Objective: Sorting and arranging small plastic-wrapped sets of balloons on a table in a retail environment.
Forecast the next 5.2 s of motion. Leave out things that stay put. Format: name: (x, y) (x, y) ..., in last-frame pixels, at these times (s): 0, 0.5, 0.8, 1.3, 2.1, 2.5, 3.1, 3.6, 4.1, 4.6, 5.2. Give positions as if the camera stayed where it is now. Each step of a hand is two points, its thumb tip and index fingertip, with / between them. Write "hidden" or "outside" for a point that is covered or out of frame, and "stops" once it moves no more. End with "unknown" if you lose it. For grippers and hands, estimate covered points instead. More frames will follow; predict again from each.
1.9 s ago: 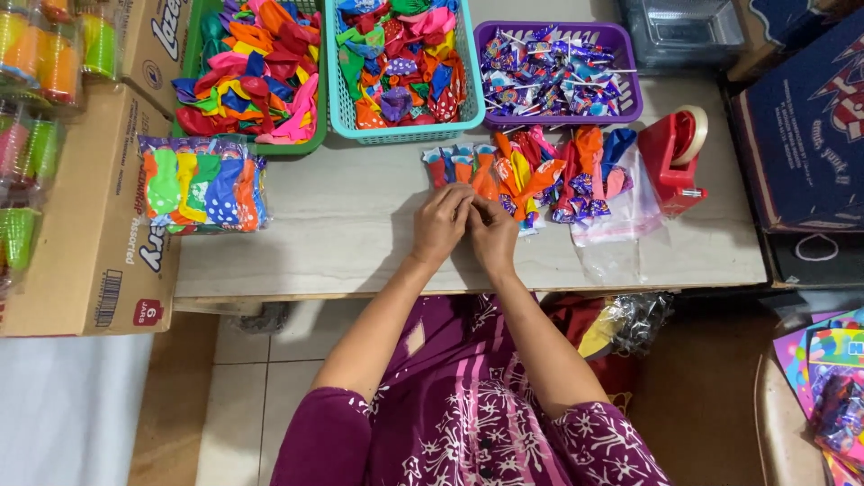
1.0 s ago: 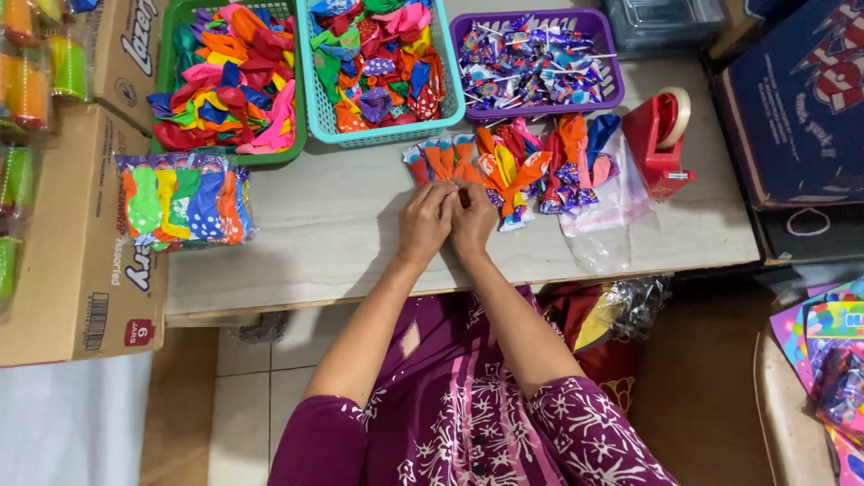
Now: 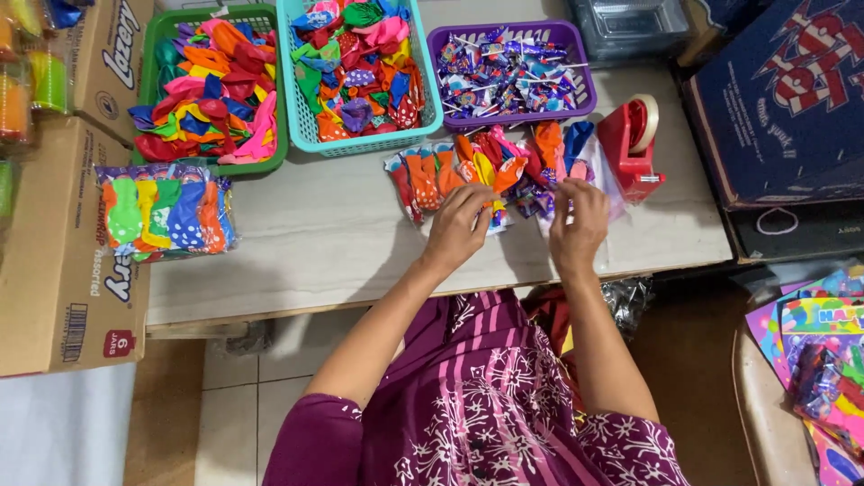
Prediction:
red balloon set: hidden (489, 204) (471, 204) (503, 216) (456, 203) (445, 179) (444, 171) (447, 175) (447, 170) (445, 166) (445, 177)
left hand: (487, 209)/(500, 196) (492, 187)/(487, 182) (473, 184)/(469, 185) (447, 197)/(432, 158) (446, 194)/(448, 188) (444, 193)/(449, 188) (444, 193)/(444, 189) (439, 194)/(440, 186) (442, 189)/(447, 183) (444, 191)/(448, 186) (432, 214)/(432, 175)
right hand: (561, 191)/(554, 185) (510, 194)/(512, 181) (481, 215)/(486, 206) (512, 227)/(515, 218) (462, 218)/(468, 211) (450, 199)/(465, 185) (450, 197)/(467, 163) (451, 207)/(451, 208) (448, 211)/(444, 196) (444, 220)/(443, 190) (464, 231)/(460, 205)

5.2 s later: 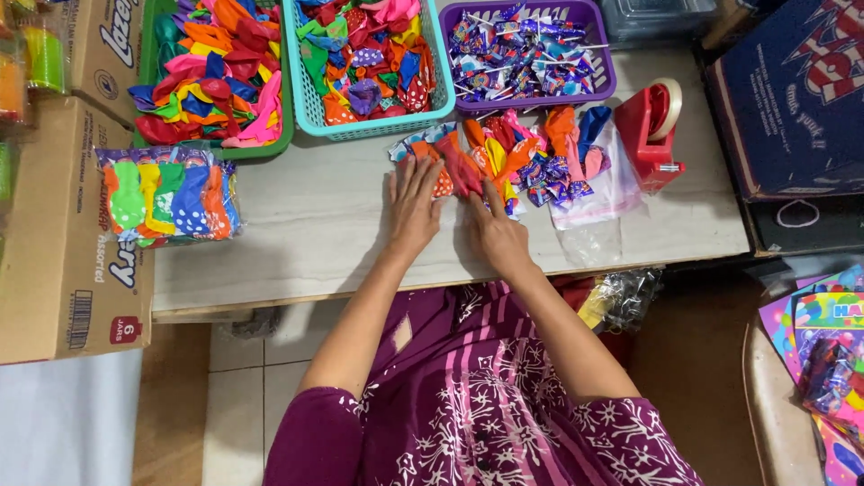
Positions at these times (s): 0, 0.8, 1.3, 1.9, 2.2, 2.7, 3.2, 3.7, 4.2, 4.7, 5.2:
light green dotted balloon set: hidden hidden hidden hidden hidden (552, 191) (551, 199) (503, 203) (480, 195) (464, 232) (442, 210)
left hand: (441, 203)/(442, 163) (454, 188)/(463, 156) (466, 194)/(476, 164) (489, 191)/(508, 158) (496, 205)/(515, 183) (504, 202)/(521, 180) (533, 200)/(535, 186) (498, 187)/(496, 182) (461, 203)/(473, 190) (435, 211)/(425, 175) (423, 195)/(423, 194)
right hand: (474, 222)/(470, 195) (482, 222)/(476, 217) (485, 237)/(480, 238) (548, 203)/(548, 196) (536, 203)/(545, 190) (579, 191)/(570, 182) (560, 187)/(557, 176) (512, 217)/(513, 204) (501, 224)/(499, 205) (494, 250)/(492, 232) (458, 231)/(459, 218)

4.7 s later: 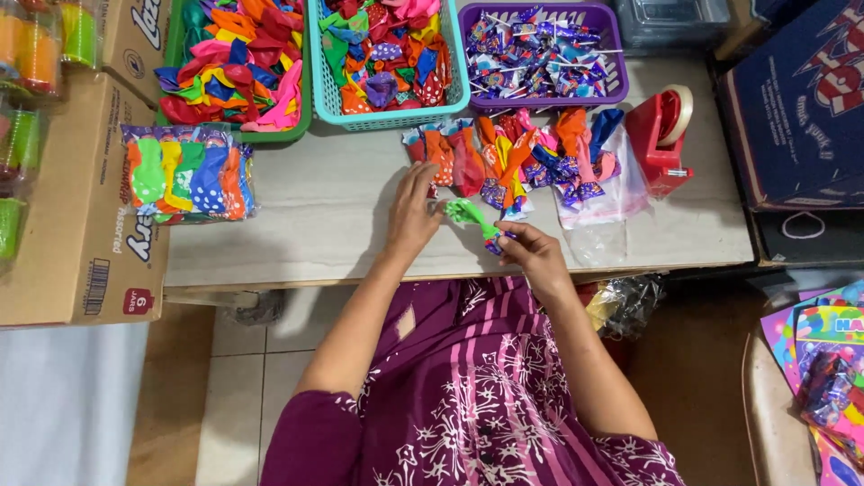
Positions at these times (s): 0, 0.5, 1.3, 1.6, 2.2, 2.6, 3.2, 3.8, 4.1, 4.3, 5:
light green dotted balloon set: (474, 220) (453, 197) (436, 173) (428, 161) (429, 156) stops
dark green balloon set: hidden hidden hidden hidden hidden hidden hidden hidden (553, 183) (558, 184) (481, 216)
left hand: (444, 203)/(438, 167) (434, 186)/(435, 184) (431, 186)/(430, 188) (433, 189)/(431, 191) (423, 170)/(434, 153) (436, 177)/(443, 158) (455, 174)/(460, 143) (497, 205)/(511, 186) (507, 216)/(521, 201) (508, 220)/(524, 205) (457, 192)/(459, 162)
right hand: (501, 242)/(500, 225) (467, 223)/(469, 210) (447, 200)/(452, 187) (444, 188)/(450, 181) (440, 187)/(444, 182) (445, 193)/(447, 183) (572, 205)/(569, 195) (558, 187)/(558, 181) (572, 200)/(572, 190) (577, 203)/(587, 199) (509, 243)/(513, 231)

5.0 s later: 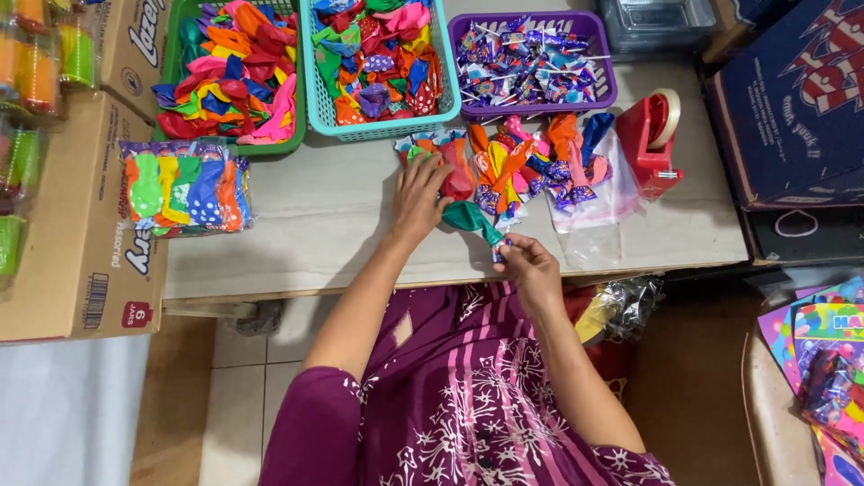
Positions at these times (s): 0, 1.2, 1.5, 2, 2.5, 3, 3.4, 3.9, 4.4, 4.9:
dark green balloon set: (474, 221) (447, 175) (434, 156) stops
left hand: (450, 198)/(451, 169) (440, 178)/(446, 171) (440, 180)/(446, 174) (451, 186)/(455, 164) (452, 188)/(462, 164) (462, 198)/(468, 166) (459, 178)/(469, 166) (456, 184)/(469, 175) (463, 205)/(471, 172) (475, 210)/(473, 170)
right hand: (503, 247)/(507, 236) (452, 197)/(461, 194) (452, 187)/(456, 180) (455, 192)/(463, 183) (490, 218)/(494, 210) (478, 204)/(479, 196) (481, 202)/(482, 203) (480, 205)/(480, 203) (564, 197)/(571, 188) (597, 192)/(604, 185)

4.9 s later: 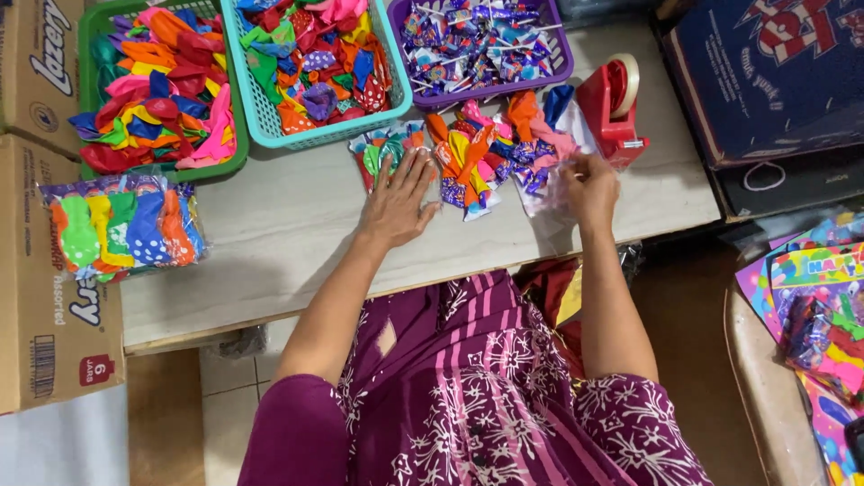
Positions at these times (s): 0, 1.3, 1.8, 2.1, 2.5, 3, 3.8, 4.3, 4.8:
blue balloon set: (504, 150) (508, 152) (526, 159) (442, 224) (426, 218) (417, 185) (408, 152) (400, 146) (400, 146)
pink dotted balloon set: hidden hidden (472, 120) (472, 120) (472, 120) (472, 120) (472, 120) (472, 120) (490, 124)
left hand: (440, 205)/(433, 163) (441, 206)/(433, 165) (420, 212)/(405, 160) (417, 195)/(411, 165) (414, 181)/(409, 176) (414, 179)/(411, 179) (428, 175)/(433, 158) (429, 185)/(434, 166) (425, 187)/(425, 157)
right hand: (563, 169)/(570, 160) (520, 171)/(534, 164) (556, 193)/(569, 192) (488, 241)/(488, 228) (457, 241)/(459, 234) (435, 215)/(434, 201) (433, 196)/(445, 172) (518, 131)/(511, 121) (525, 135)/(526, 128)

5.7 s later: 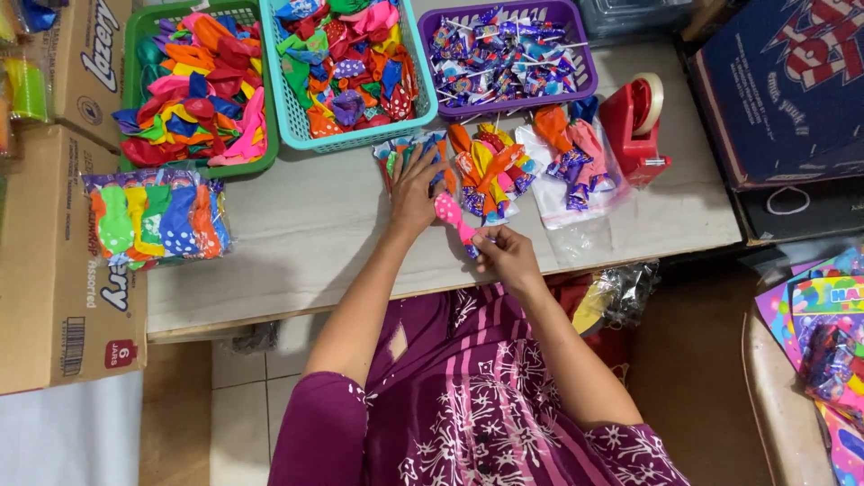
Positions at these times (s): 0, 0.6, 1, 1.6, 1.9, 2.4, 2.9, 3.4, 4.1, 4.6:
pink dotted balloon set: (454, 219) (457, 204) (450, 175) (448, 163) stops
left hand: (444, 180)/(448, 164) (450, 177)/(456, 162) (452, 183)/(462, 162) (450, 187)/(463, 166) (454, 189)/(464, 171) (444, 186)/(454, 160) (446, 192)/(448, 155) (430, 213)/(416, 169) (434, 196)/(429, 173) (428, 217)/(414, 220)
right hand: (475, 238)/(476, 235) (471, 220)/(473, 212) (458, 204)/(466, 195) (454, 200)/(469, 186) (455, 190)/(471, 174) (452, 204)/(467, 181) (462, 200)/(464, 184) (447, 200)/(452, 171) (443, 195)/(445, 174) (444, 197)/(441, 179)

